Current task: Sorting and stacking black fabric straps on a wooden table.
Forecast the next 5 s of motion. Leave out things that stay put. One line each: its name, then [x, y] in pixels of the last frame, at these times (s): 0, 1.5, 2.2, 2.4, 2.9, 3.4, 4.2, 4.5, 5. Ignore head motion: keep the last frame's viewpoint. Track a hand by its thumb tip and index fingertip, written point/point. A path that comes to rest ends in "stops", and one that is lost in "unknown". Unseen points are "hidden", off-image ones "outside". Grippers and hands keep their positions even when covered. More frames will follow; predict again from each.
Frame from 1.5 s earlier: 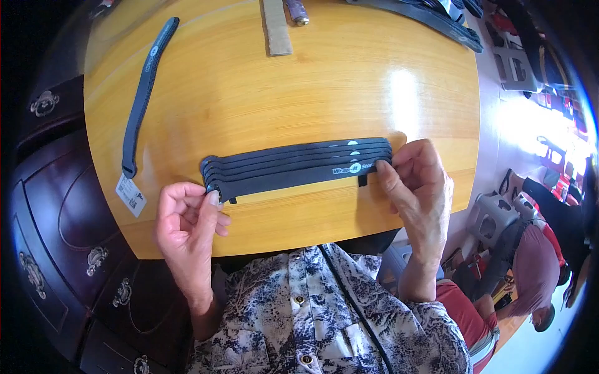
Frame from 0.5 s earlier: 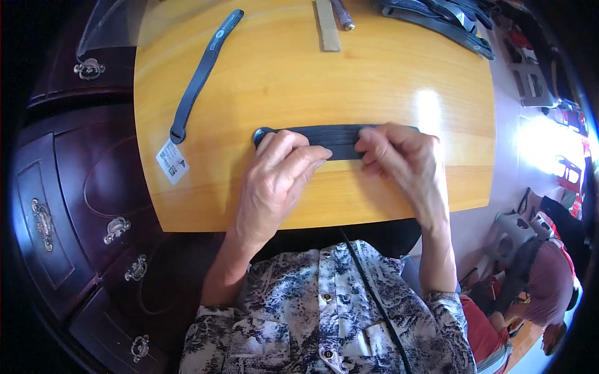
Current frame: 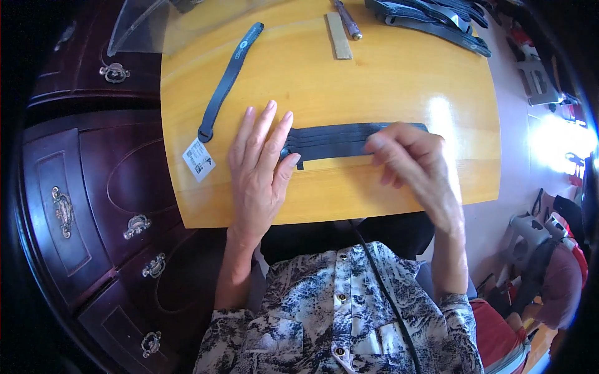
thin bundle of black straps: [226, 82] [226, 82] [226, 82] [226, 82] [218, 111] [221, 147] [241, 119] [245, 113] [254, 107]
left hand: [293, 153]/[292, 118] [287, 155]/[289, 145] [218, 126]/[201, 114] [222, 128]/[206, 115] [212, 152]/[201, 140] [239, 198]/[203, 164] [269, 180]/[256, 153] [269, 175]/[262, 149] [262, 177]/[255, 147]
right hand: [376, 141]/[372, 150] [351, 142]/[375, 151] [263, 159]/[286, 157] [257, 150]/[279, 148] [259, 156]/[277, 150] [243, 195]/[236, 181] [282, 186]/[282, 175] [278, 182]/[277, 165] [270, 176]/[274, 163]

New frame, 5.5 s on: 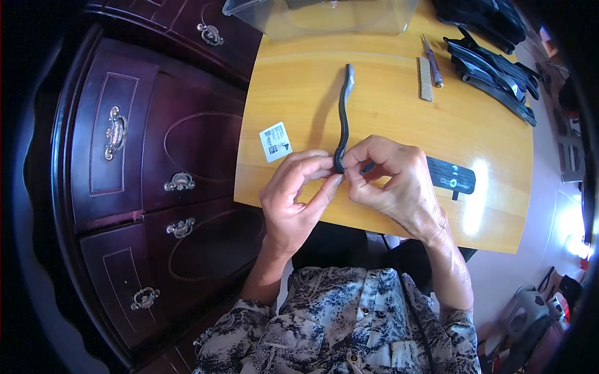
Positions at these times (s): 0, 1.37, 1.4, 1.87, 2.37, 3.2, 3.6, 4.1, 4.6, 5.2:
thin bundle of black straps: [343, 117] [329, 112] [330, 112] [327, 108] [319, 111] [296, 115] [303, 110] [315, 100] [313, 93] [302, 103]
left hand: [335, 176]/[329, 159] [321, 162]/[314, 156] [321, 162]/[314, 157] [327, 158]/[319, 148] [318, 157]/[307, 143] [305, 152]/[290, 129] [303, 139]/[292, 122] [309, 137]/[298, 127] [306, 136]/[295, 131] [279, 133]/[285, 137]
right hand: [351, 173]/[354, 164] [338, 160]/[338, 150] [338, 161]/[337, 150] [341, 155]/[344, 145] [326, 157]/[331, 144] [320, 147]/[326, 136] [315, 143]/[324, 137] [312, 133]/[326, 129] [313, 135]/[322, 126] [304, 152]/[314, 145]

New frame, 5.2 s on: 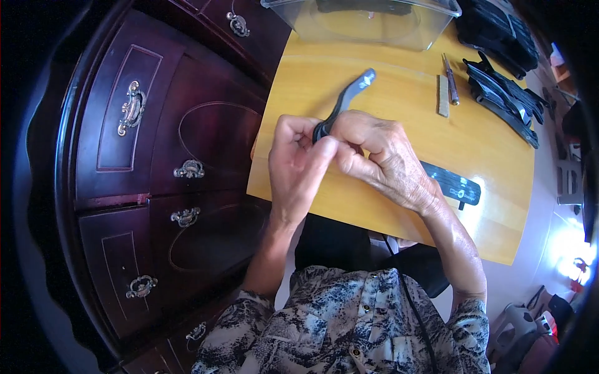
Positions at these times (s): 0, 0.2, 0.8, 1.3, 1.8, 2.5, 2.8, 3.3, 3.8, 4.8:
thin bundle of black straps: [341, 103] [344, 106] [369, 107] [333, 97] [345, 99] [403, 106] [398, 104] [373, 106] [366, 104] hidden
single black strap with logo: hidden hidden hidden hidden hidden hidden hidden [375, 181] [370, 166] [352, 133]
left hand: [314, 128]/[316, 133] [313, 126]/[331, 143] [312, 156]/[335, 160] [292, 148]/[315, 151] [304, 160]/[322, 146] [356, 171]/[374, 153] [357, 178]/[379, 153] [362, 203]/[378, 179] [358, 182]/[369, 163] [308, 198]/[319, 197]
right hand: [337, 149]/[345, 144] [342, 145]/[346, 151] [461, 75]/[451, 109] [478, 248]/[443, 240] [449, 349]/[447, 303] [381, 185]/[397, 112] [377, 197]/[390, 116] [381, 182]/[368, 132] [378, 155]/[361, 127] unknown

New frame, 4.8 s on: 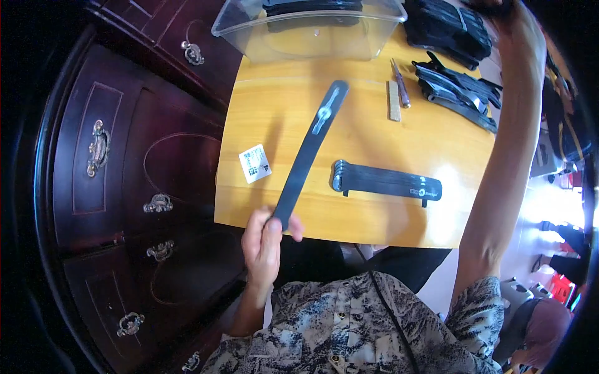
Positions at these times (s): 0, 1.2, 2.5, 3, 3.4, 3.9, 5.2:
thin bundle of black straps: [491, 8] [314, 118] stops
single black strap with logo: [308, 151] [372, 212] [382, 201] [383, 205] [385, 198] stops
left hand: [274, 218]/[284, 216] [351, 202]/[357, 202] [333, 199]/[332, 191] [333, 202]/[336, 201] [333, 193]/[333, 193] [335, 190]/[331, 197] [336, 190]/[329, 199]

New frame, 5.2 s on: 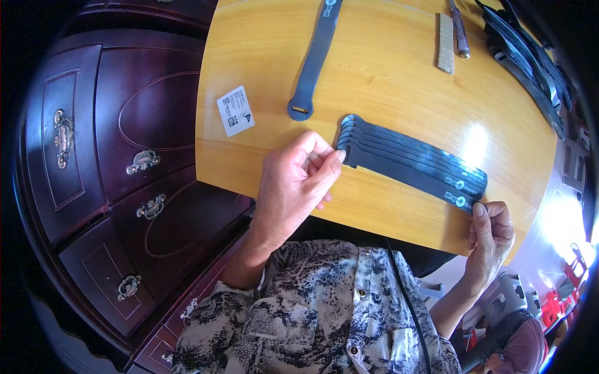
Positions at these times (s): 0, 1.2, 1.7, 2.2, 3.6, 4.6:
single black strap with logo: [410, 176] [432, 179] [435, 178] [435, 176] [432, 180] [421, 183]
left hand: [343, 156]/[331, 166] [333, 153]/[321, 165] [334, 153]/[320, 165] [333, 153]/[321, 166] [332, 151]/[320, 162] [387, 167]/[395, 159]
right hand: [481, 202]/[480, 215] [474, 201]/[477, 207] [474, 199]/[477, 207] [473, 198]/[476, 207] [474, 190]/[484, 180] [424, 180]/[433, 178]

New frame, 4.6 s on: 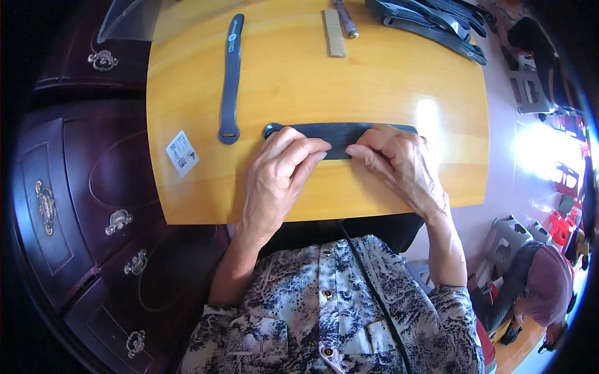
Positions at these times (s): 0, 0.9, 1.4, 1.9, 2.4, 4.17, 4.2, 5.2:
thin bundle of black straps: [231, 79] [231, 79] [231, 79] [250, 91] [244, 105] [238, 113] [240, 112] [215, 114]
single black strap with logo: [338, 153] [371, 154] stops
left hand: [318, 157]/[321, 147] [310, 204]/[296, 144] [243, 142]/[215, 130] [216, 141]/[207, 135] [212, 170]/[208, 159] [257, 179]/[246, 168] [256, 179]/[244, 168] [230, 169]/[220, 163]
right hand: [353, 154]/[364, 150] [398, 135]/[413, 151] [302, 151]/[327, 150] [263, 150]/[281, 145] [238, 166]/[244, 154] [268, 175]/[275, 161] [267, 176]/[273, 162] [244, 165]/[245, 153]

